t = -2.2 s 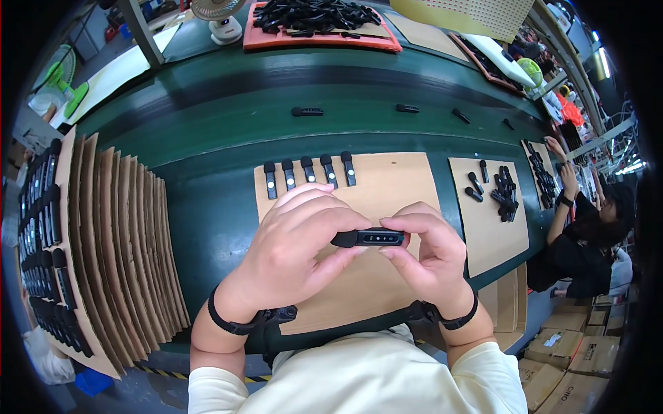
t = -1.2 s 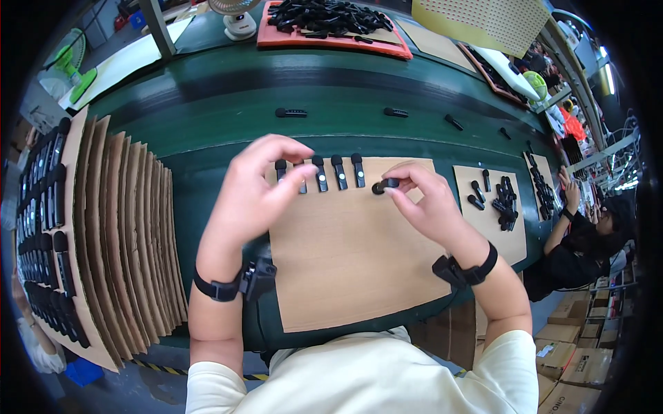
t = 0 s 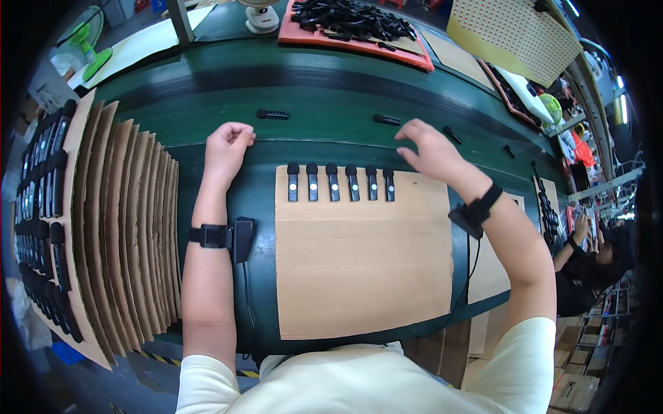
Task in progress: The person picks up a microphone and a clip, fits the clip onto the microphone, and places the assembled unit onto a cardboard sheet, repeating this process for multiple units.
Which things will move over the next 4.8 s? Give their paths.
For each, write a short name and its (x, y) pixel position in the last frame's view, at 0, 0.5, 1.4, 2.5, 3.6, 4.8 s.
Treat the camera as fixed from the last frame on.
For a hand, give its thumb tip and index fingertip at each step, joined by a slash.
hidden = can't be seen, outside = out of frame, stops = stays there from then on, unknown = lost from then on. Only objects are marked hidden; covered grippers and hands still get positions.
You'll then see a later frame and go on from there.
black clip-on microphone: (272, 114) (257, 113) (366, 328) (384, 332) (404, 323) (434, 243)
black clip-on microphone: (387, 120) (379, 119) (417, 303) (413, 313) (401, 314) (405, 196)
left hand: (250, 130)/(252, 128) (249, 121)/(246, 106) (339, 323)/(338, 303) (357, 332)/(352, 317) (370, 319)/(381, 307) (377, 248)/(389, 234)
right hand: (404, 154)/(400, 137) (384, 125)/(383, 116) (405, 310)/(414, 293) (400, 319)/(407, 306) (394, 315)/(405, 300) (411, 213)/(409, 203)

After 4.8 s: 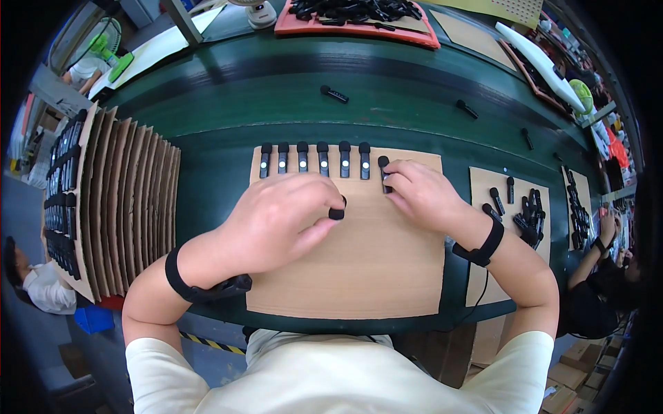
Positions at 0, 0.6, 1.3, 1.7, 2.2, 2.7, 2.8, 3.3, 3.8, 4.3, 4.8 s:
black clip-on microphone: (338, 209) (364, 212) (410, 168) (403, 165) stops
black clip-on microphone: (335, 94) (335, 94) (335, 94) (335, 94) (335, 94) (249, 98) (243, 100) (208, 189) (273, 291) (292, 299) (297, 300)
black clip-on microphone: (467, 109) (467, 109) (467, 109) (467, 109) (467, 109) (390, 96) (381, 110) (412, 271) (350, 297) (348, 303) (352, 302)
left hand: (324, 222)/(331, 207) (346, 252)/(358, 241) (316, 213)/(321, 200) (262, 155)/(262, 148) (238, 109)/(237, 108) (259, 100)/(260, 90) (256, 103)/(256, 94) (232, 188)/(228, 167) (277, 297)/(270, 275) (294, 307)/(290, 288) (300, 308)/(298, 291)
right hand: (395, 193)/(391, 182) (390, 198)/(387, 186) (408, 159)/(409, 151) (401, 153)/(402, 149) (418, 114)/(421, 105) (432, 116)/(430, 107) (439, 135)/(436, 123) (418, 278)/(425, 256) (350, 305)/(355, 285) stops

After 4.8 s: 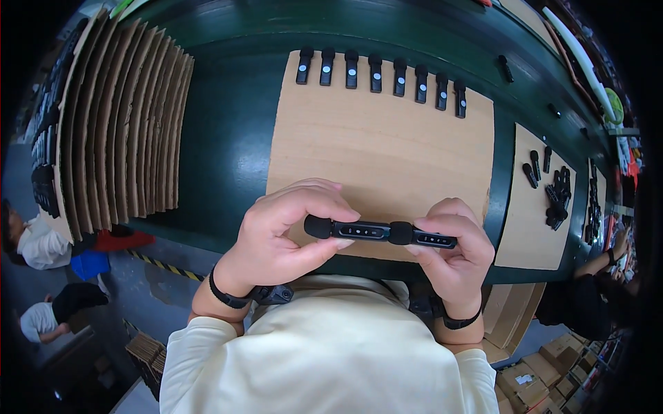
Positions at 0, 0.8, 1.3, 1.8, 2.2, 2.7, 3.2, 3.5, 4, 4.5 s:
black clip-on microphone: (347, 229) (358, 221) (369, 229) (283, 137) (289, 119) (297, 104) stops
black clip-on microphone: (423, 236) (422, 222) (390, 228) (409, 224) (415, 212) (413, 203) (476, 159) (485, 111) (480, 105) (479, 104)
left hand: (344, 240)/(347, 217) (344, 226)/(361, 206) (354, 232)/(367, 213) (290, 148)/(291, 131) (287, 145)/(289, 137) (292, 133)/(296, 125) (265, 116)/(267, 101) (240, 101)/(244, 95) stops
right hand: (405, 242)/(416, 221) (425, 237)/(437, 212) (390, 232)/(389, 204) (423, 233)/(430, 217) (429, 227)/(438, 214) (428, 221)/(436, 208) (484, 180)/(488, 164) (489, 138)/(492, 125) (481, 133)/(486, 121) (497, 89)/(500, 78)

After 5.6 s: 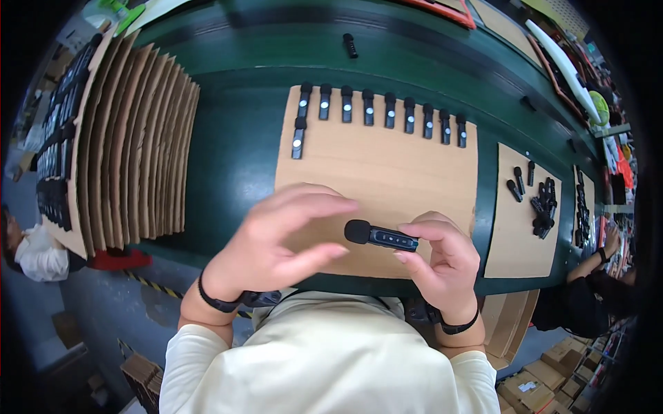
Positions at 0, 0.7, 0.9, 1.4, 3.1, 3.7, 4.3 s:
black clip-on microphone: (381, 236) (364, 264) (368, 264) (361, 257) (323, 140) stops
black clip-on microphone: (350, 46) (350, 46) (350, 46) (350, 46) (350, 46) (305, 65) (385, 226)
left hand: (334, 238)/(341, 207) (351, 263)/(354, 245) (354, 264)/(357, 244) (348, 254)/(351, 236) (261, 52)/(253, 55) (279, 86)/(278, 76) (337, 231)/(338, 200)
right hand: (396, 252)/(407, 228) (375, 266)/(384, 244) (378, 265)/(388, 242) (371, 260)/(375, 244) (396, 243)/(393, 220) (427, 236)/(432, 217) (394, 234)/(403, 206)

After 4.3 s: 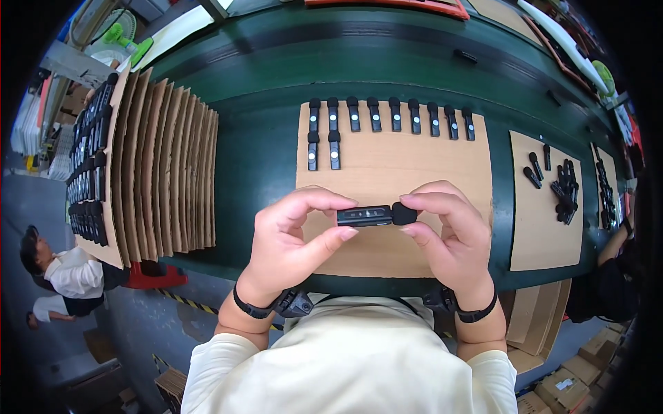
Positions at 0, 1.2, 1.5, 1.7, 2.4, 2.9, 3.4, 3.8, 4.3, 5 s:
black clip-on microphone: (377, 215) (394, 227) (390, 228) (387, 229) (350, 200) (355, 166) (356, 150) stops
black clip-on microphone: (466, 56) (466, 56) (466, 56) (466, 56) (466, 56) (466, 56) (466, 56) (466, 56) (466, 56) (341, 38)
black clip-on microphone: (554, 97) (554, 97) (554, 97) (554, 97) (554, 97) (554, 97) (554, 97) (554, 97) (498, 63) (477, 54)
left hand: (350, 231)/(347, 202) (369, 240)/(374, 218) (366, 242)/(372, 220) (365, 243)/(370, 221) (328, 208)/(324, 188) (304, 179)/(297, 158) (295, 180)/(292, 159) (275, 105)/(277, 85) (327, 35)/(333, 24) (341, 47)/(342, 44)
right hand: (403, 229)/(406, 201) (400, 226)/(401, 199) (394, 226)/(402, 202) (391, 229)/(398, 203) (370, 207)/(363, 195) (373, 187)/(363, 175) (381, 174)/(372, 156) (499, 137)/(499, 121) (501, 85)/(503, 72) (491, 77)/(492, 73)

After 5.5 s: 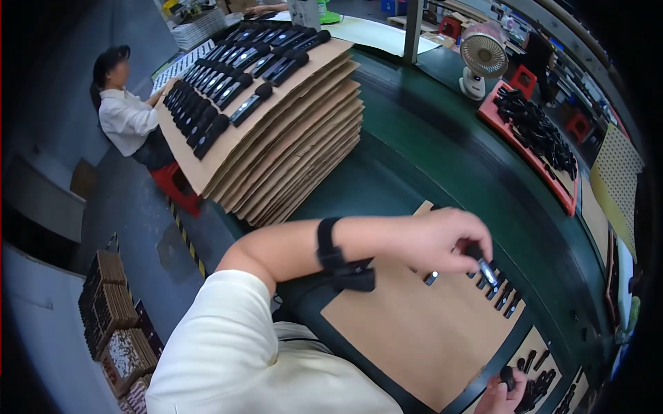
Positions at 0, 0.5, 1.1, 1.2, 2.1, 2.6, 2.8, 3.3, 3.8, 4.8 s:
black clip-on microphone: (482, 266) (378, 333) (359, 365) (357, 365) (371, 356) (392, 360) (411, 344) (455, 286) (453, 280) (449, 280)
black clip-on microphone: (508, 379) (432, 377) (397, 397) (396, 397) (410, 387) (399, 373) (418, 364) (463, 301) (460, 294) (458, 290)
black clip-on microphone: (581, 332) (581, 332) (581, 332) (581, 332) (581, 332) (581, 332) (581, 332) (581, 332) (581, 332) (543, 259)
left hand: (471, 269)/(482, 258) (366, 339)/(381, 324) (346, 360)/(362, 349) (345, 361)/(361, 350) (362, 353)/(377, 349) (380, 358)/(394, 352) (398, 341)/(418, 336) (431, 296)/(441, 293) (428, 299)/(435, 296) (383, 286)/(388, 277)
right hand: (502, 383)/(510, 371) (420, 378)/(438, 370) (386, 389)/(400, 381) (385, 389)/(400, 381) (404, 387)/(426, 378) (393, 369)/(405, 360) (414, 364)/(428, 356) (458, 315)/(465, 309) (447, 313)/(454, 306) (537, 264)/(542, 256)

